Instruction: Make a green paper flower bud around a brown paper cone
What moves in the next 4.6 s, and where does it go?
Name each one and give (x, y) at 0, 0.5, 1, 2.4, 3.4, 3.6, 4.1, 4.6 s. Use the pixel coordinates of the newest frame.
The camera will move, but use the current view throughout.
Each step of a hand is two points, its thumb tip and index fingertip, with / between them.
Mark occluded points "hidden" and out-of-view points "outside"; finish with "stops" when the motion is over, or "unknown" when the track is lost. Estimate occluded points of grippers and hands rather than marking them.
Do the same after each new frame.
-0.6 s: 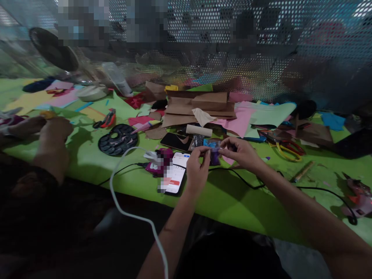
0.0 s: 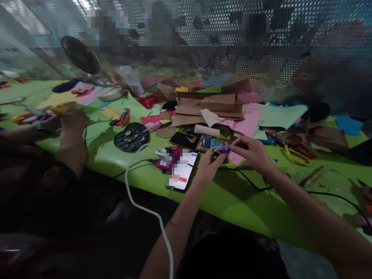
clear bag of purple trim: (222, 151) (225, 151) (221, 149) (222, 150) (224, 158) (227, 157) (225, 151) (224, 151)
right hand: (230, 148)/(232, 150) (231, 146)/(235, 149) (230, 147)/(229, 142) (228, 149)/(230, 145) (228, 153)/(228, 154) (230, 152)/(231, 153) (231, 148)/(232, 149) (232, 144)/(234, 147)

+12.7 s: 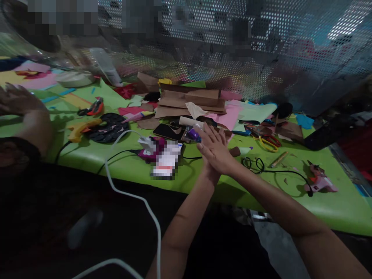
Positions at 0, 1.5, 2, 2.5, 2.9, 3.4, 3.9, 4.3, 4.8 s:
green paper bud on brown cone: (239, 151) (240, 151) (238, 135) (240, 137) (241, 137) stops
thin purple trim strip: hidden (257, 139) (249, 139) (239, 142) stops
left hand: (214, 138)/(221, 125) (233, 157)/(232, 148) (240, 144)/(231, 138) (236, 148)/(232, 144) (235, 145)/(232, 145) (236, 139)/(233, 144) (235, 137)/(233, 146) (232, 138)/(232, 147) (233, 136)/(237, 145)
right hand: (196, 142)/(194, 127) (258, 135)/(259, 135) (250, 141)/(251, 141) (242, 143)/(241, 144) (242, 143)/(241, 145) (242, 143)/(241, 145) (241, 143)/(241, 144) (242, 143)/(242, 145) (241, 143)/(245, 145)

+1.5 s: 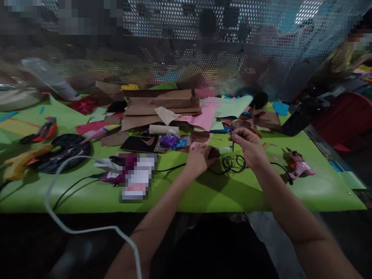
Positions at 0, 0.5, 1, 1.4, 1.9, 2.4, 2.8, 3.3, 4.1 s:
green paper bud on brown cone: (219, 153) (211, 139) (211, 141) stops
thin purple trim strip: (232, 139) (223, 140) (214, 145) stops
left hand: (215, 159)/(213, 150) (217, 146)/(208, 141) (213, 151)/(209, 148) (212, 149)/(209, 148) (211, 142)/(210, 148) (209, 141)/(210, 149) (207, 142)/(210, 151) (207, 140)/(214, 148) (211, 143)/(213, 146)
right hand: (231, 135)/(233, 134) (225, 142)/(226, 142) (218, 145)/(217, 147) (217, 145)/(217, 147) (218, 145)/(217, 147) (217, 145)/(217, 147) (217, 146)/(218, 147) (216, 146)/(221, 148) (215, 146)/(224, 150)

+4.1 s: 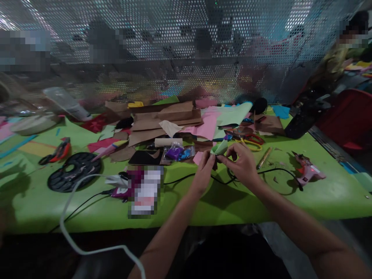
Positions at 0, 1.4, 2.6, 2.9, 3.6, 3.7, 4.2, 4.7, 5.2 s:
left hand: (215, 153)/(217, 155) (207, 148)/(211, 156) (210, 153)/(213, 158) (213, 153)/(213, 156) (207, 150)/(210, 159) (208, 151)/(211, 160) (213, 153)/(215, 158) (211, 150)/(215, 157) (210, 149)/(214, 159)
right hand: (219, 155)/(229, 159) (220, 158)/(219, 161) (219, 156)/(227, 158) (219, 157)/(228, 158) (217, 160)/(223, 159) stops

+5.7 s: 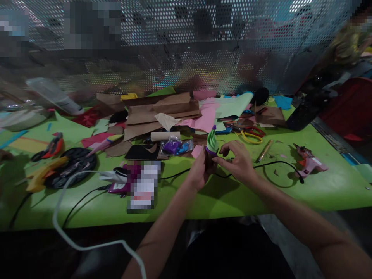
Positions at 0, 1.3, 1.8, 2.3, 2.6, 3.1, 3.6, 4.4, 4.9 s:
green paper bud on brown cone: (211, 148) (211, 149) (212, 149) (212, 149) (211, 150) (209, 150) (211, 151) (209, 150) (200, 147)
thin purple trim strip: (210, 152) (211, 152) (212, 153) (211, 154) (211, 154) (209, 153) (210, 154) (209, 154) (202, 151)
left hand: (207, 141)/(211, 154) (207, 142)/(214, 156) (207, 142)/(215, 156) (205, 141)/(214, 158) (203, 141)/(214, 158) (202, 142)/(213, 162) (205, 142)/(213, 160) (198, 140)/(213, 160) (190, 138)/(207, 152)
right hand: (214, 156)/(221, 156) (216, 153)/(222, 155) (216, 152)/(224, 156) (215, 152)/(223, 156) (215, 153)/(223, 155) (216, 153)/(224, 155) (215, 153)/(221, 155) (222, 149)/(223, 152) (216, 164)/(209, 146)

